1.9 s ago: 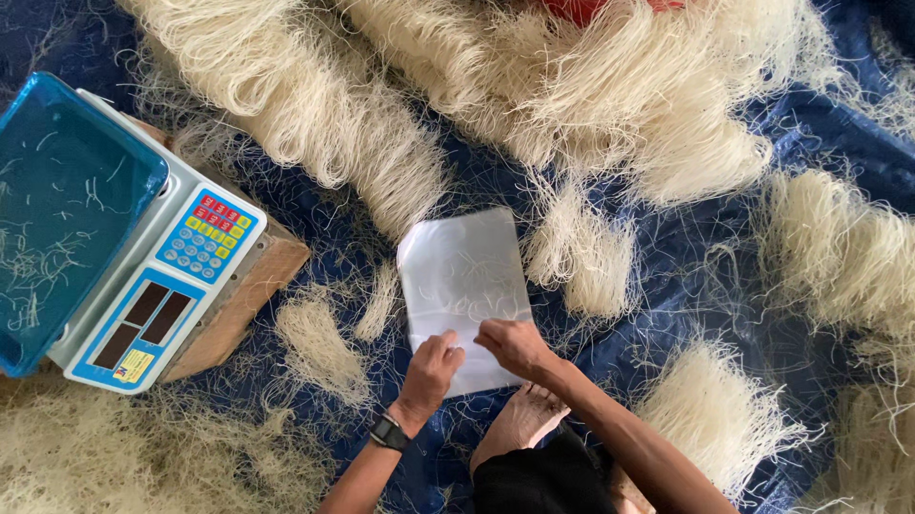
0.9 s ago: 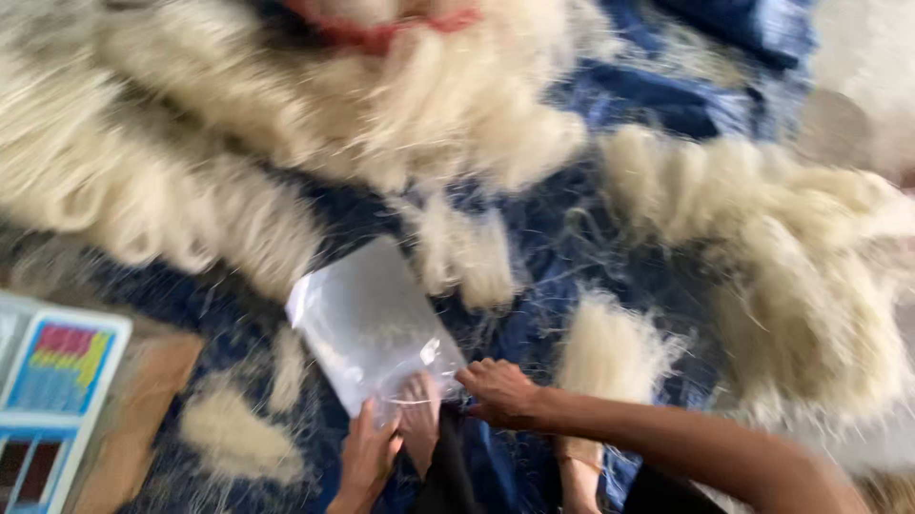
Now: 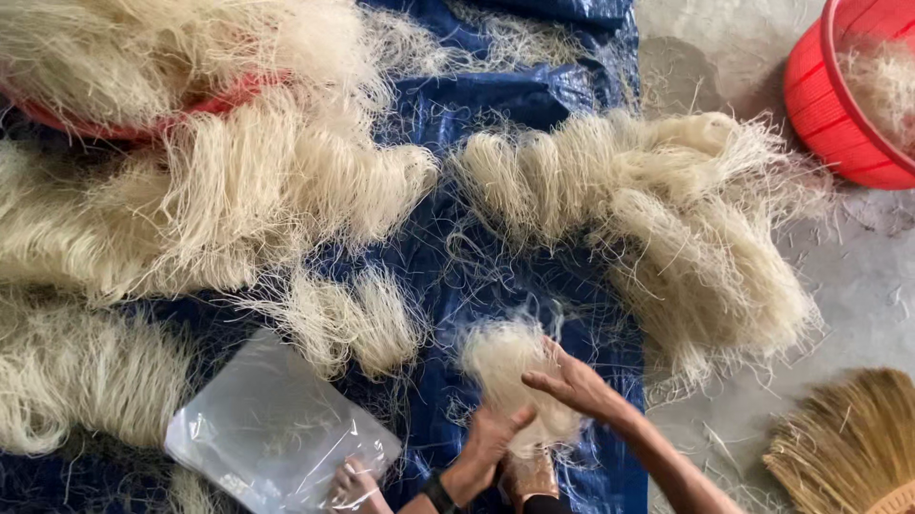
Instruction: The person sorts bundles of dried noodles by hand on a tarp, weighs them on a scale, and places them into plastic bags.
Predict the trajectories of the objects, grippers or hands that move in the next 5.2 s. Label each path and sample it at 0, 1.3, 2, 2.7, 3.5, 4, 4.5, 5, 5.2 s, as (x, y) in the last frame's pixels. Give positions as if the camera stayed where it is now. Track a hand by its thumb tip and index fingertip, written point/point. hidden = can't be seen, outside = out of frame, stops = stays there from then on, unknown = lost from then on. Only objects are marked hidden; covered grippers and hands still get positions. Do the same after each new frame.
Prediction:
clear plastic bag: (279, 428) (279, 428) (279, 428) (286, 441) (277, 442) (261, 440) (267, 441) (241, 454) (239, 451)
large bundle of dried noodles: (518, 378) (532, 370) (532, 378) (531, 376) (546, 392) (391, 439) (424, 431) (416, 447) (373, 468)
left hand: (535, 407)/(521, 374) (547, 403)/(531, 383) (485, 380)/(493, 378) outside/(359, 502) (286, 497)/(273, 469) (290, 511)/(301, 459) (324, 468)/(324, 442) (317, 484)/(323, 481) (296, 470)/(308, 473)
right hand: (525, 375)/(545, 334) (501, 387)/(537, 309) (483, 386)/(508, 331) (507, 382)/(497, 345) (478, 446)/(458, 396) (372, 492)/(327, 492) (381, 462)/(384, 429) (341, 458)/(371, 434) (303, 462)/(334, 452)

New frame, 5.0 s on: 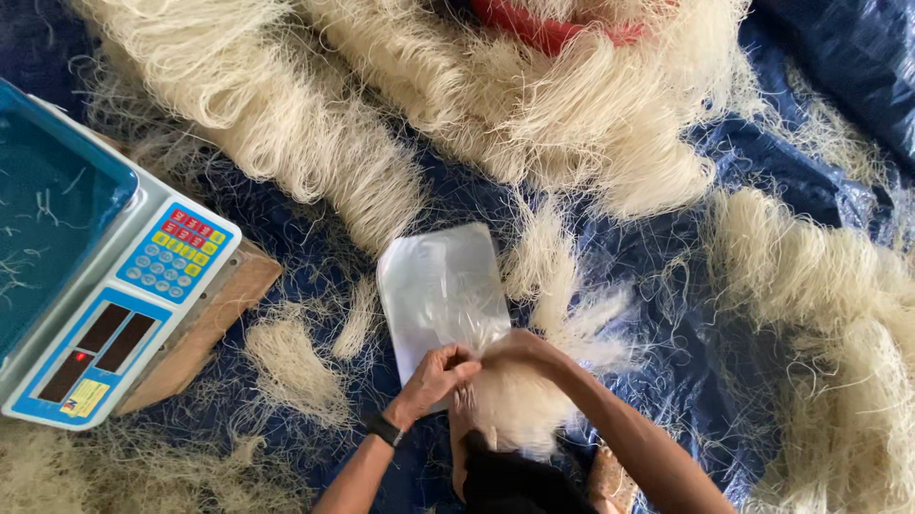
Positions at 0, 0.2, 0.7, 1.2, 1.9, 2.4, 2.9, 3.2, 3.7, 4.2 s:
clear plastic bag: (445, 303) (441, 300) (447, 318) (450, 321) (448, 319) (448, 311) stops
large bundle of dried noodles: (515, 395) (482, 385) (470, 376) (461, 375) (450, 350) (443, 328) (436, 317) (437, 314) stops
left hand: (479, 365)/(479, 367) (467, 344)/(468, 352) (470, 421)/(451, 417) (462, 426)/(448, 425) (455, 408)/(444, 419) (448, 410)/(443, 417) (452, 415)/(440, 405) (468, 372)/(474, 342) (461, 363)/(477, 338) (453, 370)/(430, 329)
right hand: (474, 361)/(494, 359) (456, 342)/(475, 351) (439, 351)/(472, 313) (479, 419)/(488, 389) (481, 397)/(474, 393) (475, 383)/(475, 387) (448, 383)/(456, 386) (466, 402)/(506, 352) (546, 416)/(533, 414) (513, 388)/(510, 324)

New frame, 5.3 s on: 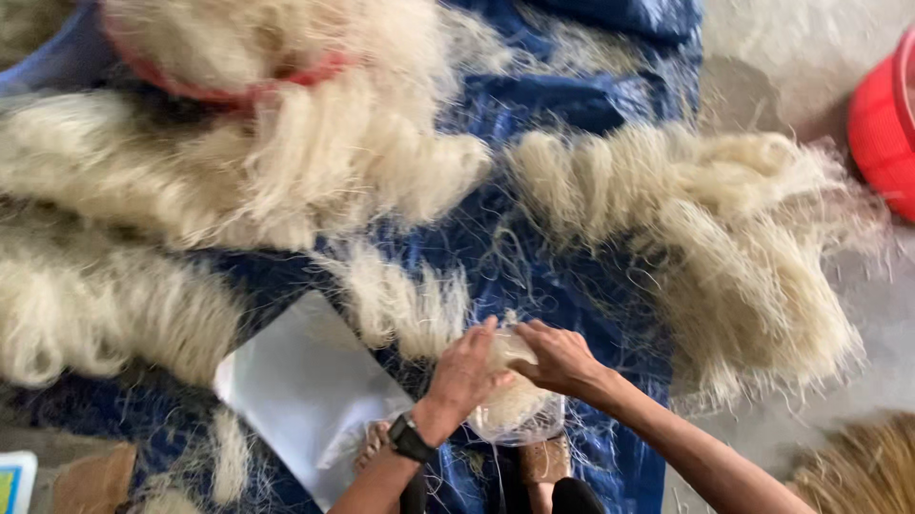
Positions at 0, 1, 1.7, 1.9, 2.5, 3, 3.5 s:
clear plastic bag: (510, 388) (507, 392) (497, 374) (503, 380) (494, 386) (513, 360) (513, 372)
large bundle of dried noodles: (508, 391) (506, 397) (499, 378) (502, 384) (497, 389) (513, 361) (513, 372)
left hand: (514, 374)/(493, 317) (509, 421)/(468, 380) (491, 385)/(451, 363) (488, 418)/(465, 356) (513, 401)/(494, 404) (510, 397)/(503, 394) (495, 417)/(506, 408)
right hand: (514, 361)/(516, 339) (513, 354)/(506, 343) (528, 336)/(534, 348) (526, 340)/(536, 348) (520, 351)/(521, 356) (527, 429)/(517, 384) (556, 400)/(548, 395)

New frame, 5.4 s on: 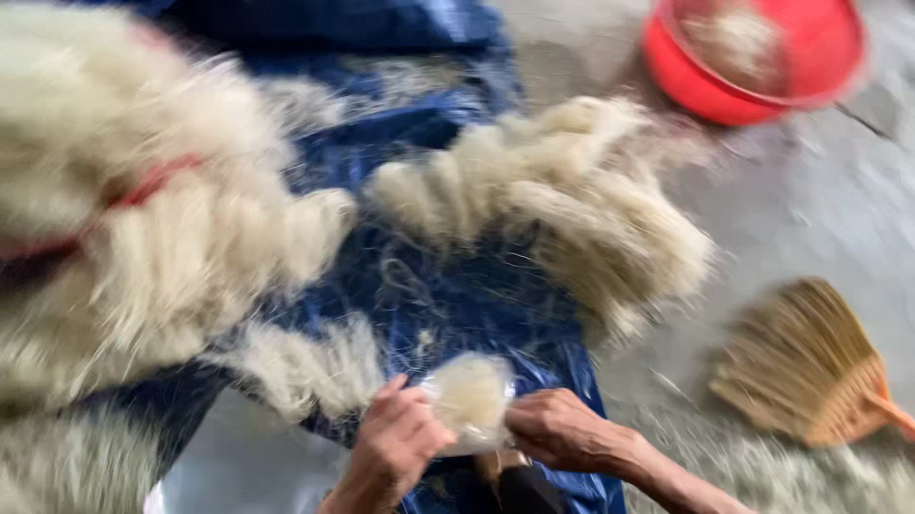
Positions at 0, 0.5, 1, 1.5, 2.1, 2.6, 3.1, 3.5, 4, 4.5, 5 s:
clear plastic bag: (469, 403) (669, 398) hidden hidden hidden hidden hidden hidden hidden hidden hidden
large bundle of dried noodles: (469, 400) (655, 400) hidden hidden hidden hidden hidden hidden hidden hidden hidden
clear plastic bag: (250, 464) (250, 464) (250, 464) (250, 464) (277, 473) (281, 477) (278, 484) (277, 482) (276, 484) (281, 478) (270, 486)
right hand: (521, 426)/(542, 430) (772, 416)/(753, 428) (910, 364)/outside (393, 481)/(401, 478) (371, 487)/(339, 482) outside/(334, 496) outside/(328, 505) (346, 487)/(326, 491) (368, 486)/(339, 472) (361, 482)/(359, 479) (330, 500)/(323, 488)

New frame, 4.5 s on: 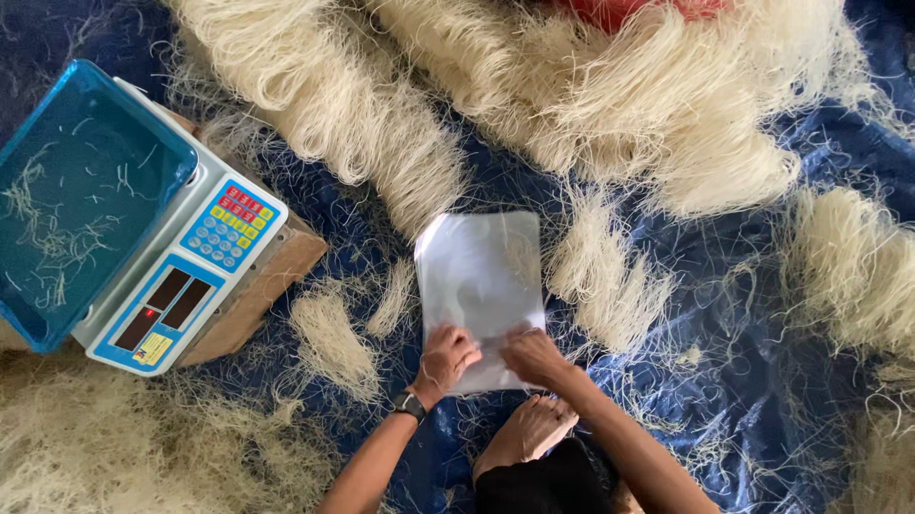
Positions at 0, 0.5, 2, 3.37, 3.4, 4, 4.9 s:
left hand: (483, 354)/(473, 350) (488, 361)/(475, 362) (478, 347)/(472, 350) (452, 353)/(440, 338) (448, 351)/(440, 337) (463, 368)/(451, 342) (582, 336)/(631, 328)
right hand: (510, 361)/(511, 357) (508, 356)/(508, 342) (483, 357)/(493, 359) (502, 347)/(523, 359) (502, 347)/(523, 361) (544, 368)/(549, 353) (617, 360)/(638, 342)

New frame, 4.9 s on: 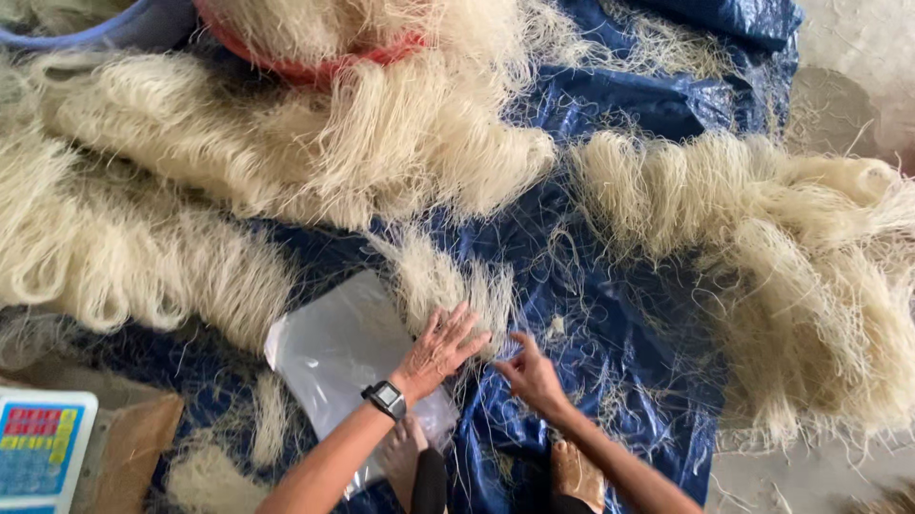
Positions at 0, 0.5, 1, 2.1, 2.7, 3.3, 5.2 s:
small bundle of dried noodles: (486, 307) (483, 303) (485, 301) (487, 285) (643, 359) (549, 364) (583, 359)
left hand: (457, 360)/(485, 336) (465, 332)/(470, 326) (467, 334)/(463, 329) (483, 361)/(468, 332) (458, 360)/(473, 324) (544, 391)/(541, 394) (412, 468)/(398, 456)
right hand: (493, 368)/(509, 339) (471, 357)/(473, 343) (464, 340)/(472, 345) (496, 330)/(501, 329) (647, 419)/(641, 413) (566, 404)/(553, 418) (613, 456)/(608, 453)

